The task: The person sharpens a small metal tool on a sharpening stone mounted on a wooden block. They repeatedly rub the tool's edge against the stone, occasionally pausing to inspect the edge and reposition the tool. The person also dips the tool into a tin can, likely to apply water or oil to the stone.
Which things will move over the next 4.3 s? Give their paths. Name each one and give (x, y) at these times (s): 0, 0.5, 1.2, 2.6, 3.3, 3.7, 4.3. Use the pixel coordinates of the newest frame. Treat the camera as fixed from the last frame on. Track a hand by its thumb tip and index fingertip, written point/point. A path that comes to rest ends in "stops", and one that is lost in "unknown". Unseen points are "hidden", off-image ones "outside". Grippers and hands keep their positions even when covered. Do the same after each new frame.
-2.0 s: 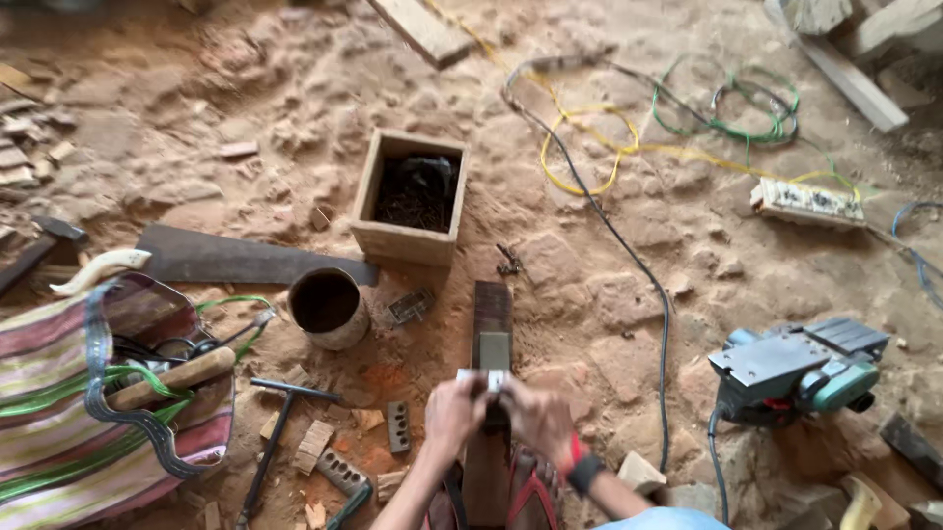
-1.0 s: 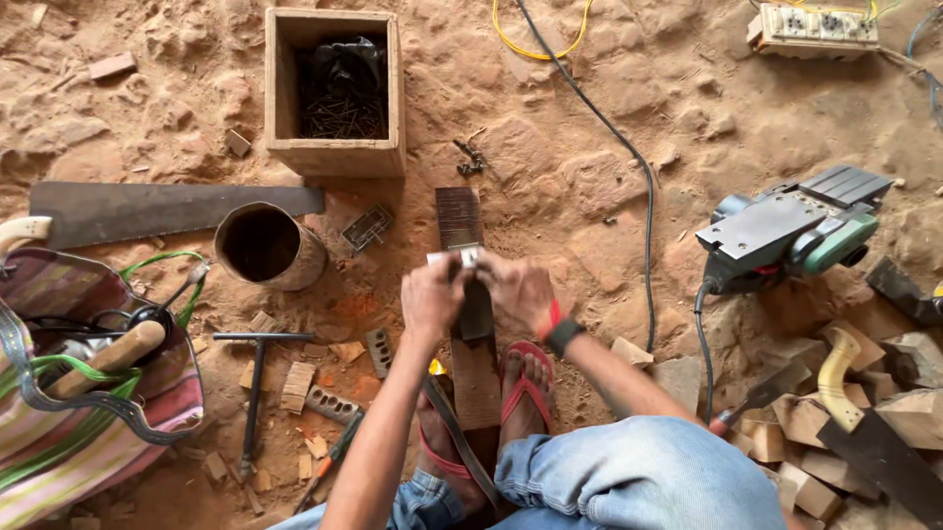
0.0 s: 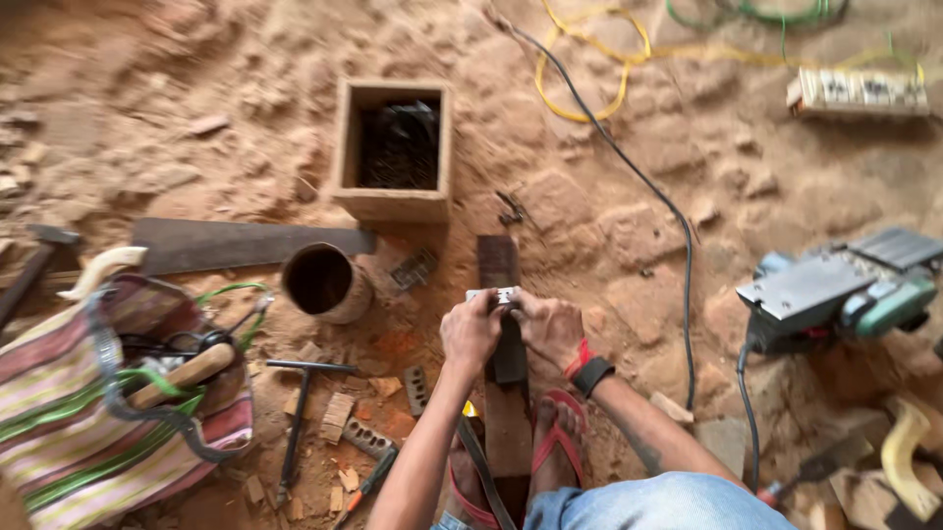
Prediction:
small metal planer blade in holder: (494, 296) (498, 319) (498, 294) (505, 365) (503, 319) (505, 368) (501, 360)
left hand: (501, 309)/(494, 297) (501, 329)/(503, 323) (506, 299)/(503, 291) (515, 367)/(512, 367) (504, 330)/(501, 326) (516, 375)/(512, 364) (509, 366)/(506, 357)
right hand: (497, 298)/(498, 283) (499, 323)/(498, 298) (503, 298)/(498, 289) (517, 376)/(514, 355) (510, 326)/(516, 310) (518, 378)/(511, 357) (508, 366)/(504, 343)

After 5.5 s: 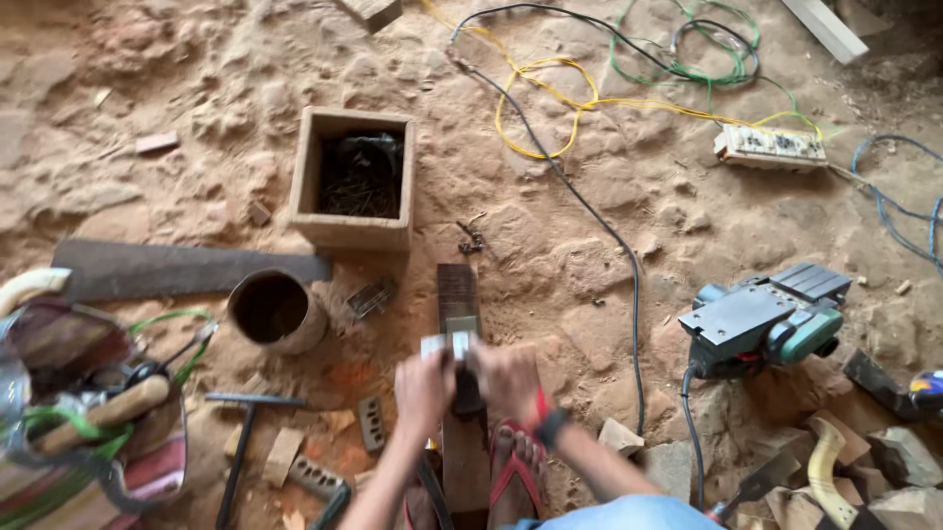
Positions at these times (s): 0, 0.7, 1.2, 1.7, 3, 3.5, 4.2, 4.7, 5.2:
small metal planer blade in holder: (449, 344) (454, 326) (454, 324) (453, 329) (449, 356) (463, 345) (465, 397) (469, 391) (456, 370)
left hand: (454, 355)/(452, 351) (458, 338)/(455, 325) (459, 333)/(455, 320) (458, 333)/(456, 327) (461, 370)/(456, 356) (466, 353)/(460, 342) (473, 399)/(467, 381) (480, 390)/(475, 372) (465, 388)/(462, 370)
right hand: (462, 344)/(454, 332) (455, 326)/(457, 315) (453, 326)/(460, 315) (453, 330)/(457, 320) (464, 372)/(461, 362) (462, 359)/(465, 349) (460, 400)/(458, 379) (474, 395)/(470, 368) (462, 380)/(463, 353)

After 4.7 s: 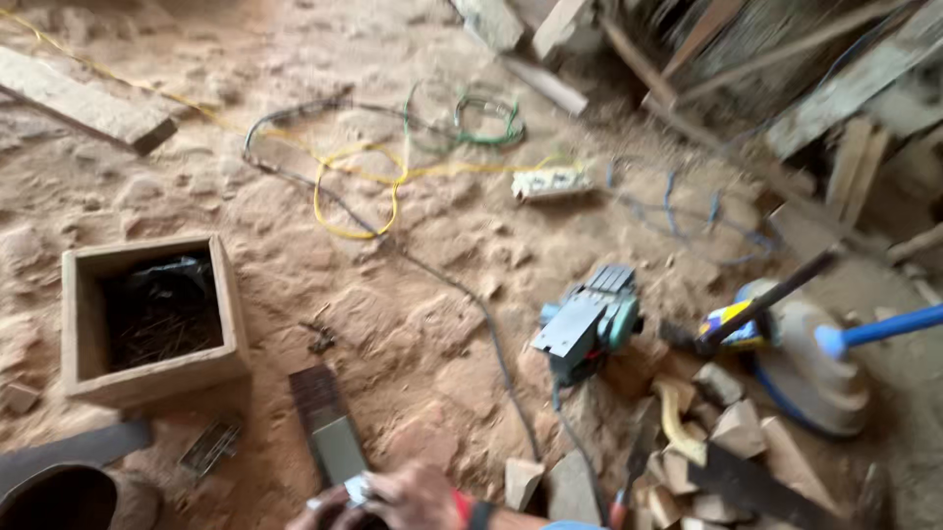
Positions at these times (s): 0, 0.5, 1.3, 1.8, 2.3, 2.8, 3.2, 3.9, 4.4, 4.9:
small metal planer blade in holder: (348, 492) (327, 476) (327, 466) (334, 483) (341, 504) (343, 508) (324, 447) (338, 506) (330, 479) (321, 449)
left hand: (364, 485)/(354, 467) (344, 490)/(336, 473) (338, 473)/(333, 461) (344, 489)/(338, 474) (351, 501)/(346, 488) (354, 505)/(347, 488) (332, 463)/(326, 450) (349, 518)/(338, 497) (338, 494)/(331, 480) (330, 468)/(325, 453)
right hand: (349, 494)/(337, 467) (334, 484)/(327, 454) (340, 468)/(331, 437) (344, 476)/(332, 453) (337, 504)/(326, 479) (340, 510)/(328, 487) (337, 451)/(327, 436) (351, 495)/(345, 477) (348, 475)/(344, 460) (337, 451)/(336, 438)

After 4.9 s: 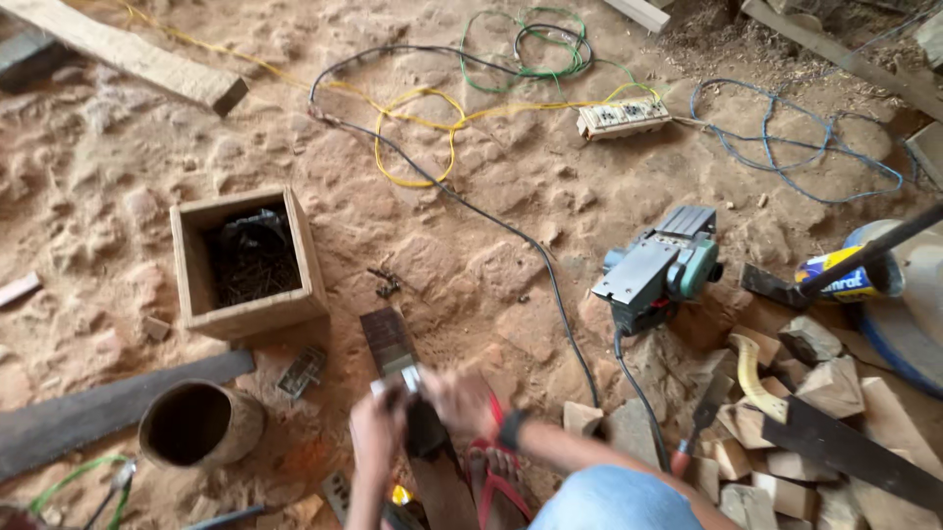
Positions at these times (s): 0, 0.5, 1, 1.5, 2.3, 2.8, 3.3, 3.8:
small metal planer blade in holder: (398, 383) (397, 371) (394, 371) (392, 372) (413, 427) (401, 405) (393, 376) (407, 430)
left hand: (407, 399)/(403, 386) (404, 395)/(397, 381) (398, 390)/(390, 377) (400, 391)/(392, 381) (425, 432)/(420, 420) (413, 410)/(404, 404) (397, 386)/(386, 373) (419, 430)/(410, 417)
right hand: (411, 385)/(410, 374) (406, 368)/(405, 362) (405, 365)/(403, 361) (408, 376)/(395, 367) (428, 425)/(414, 401) (422, 405)/(417, 396) (403, 376)/(405, 377) (761, 184)/(771, 180)

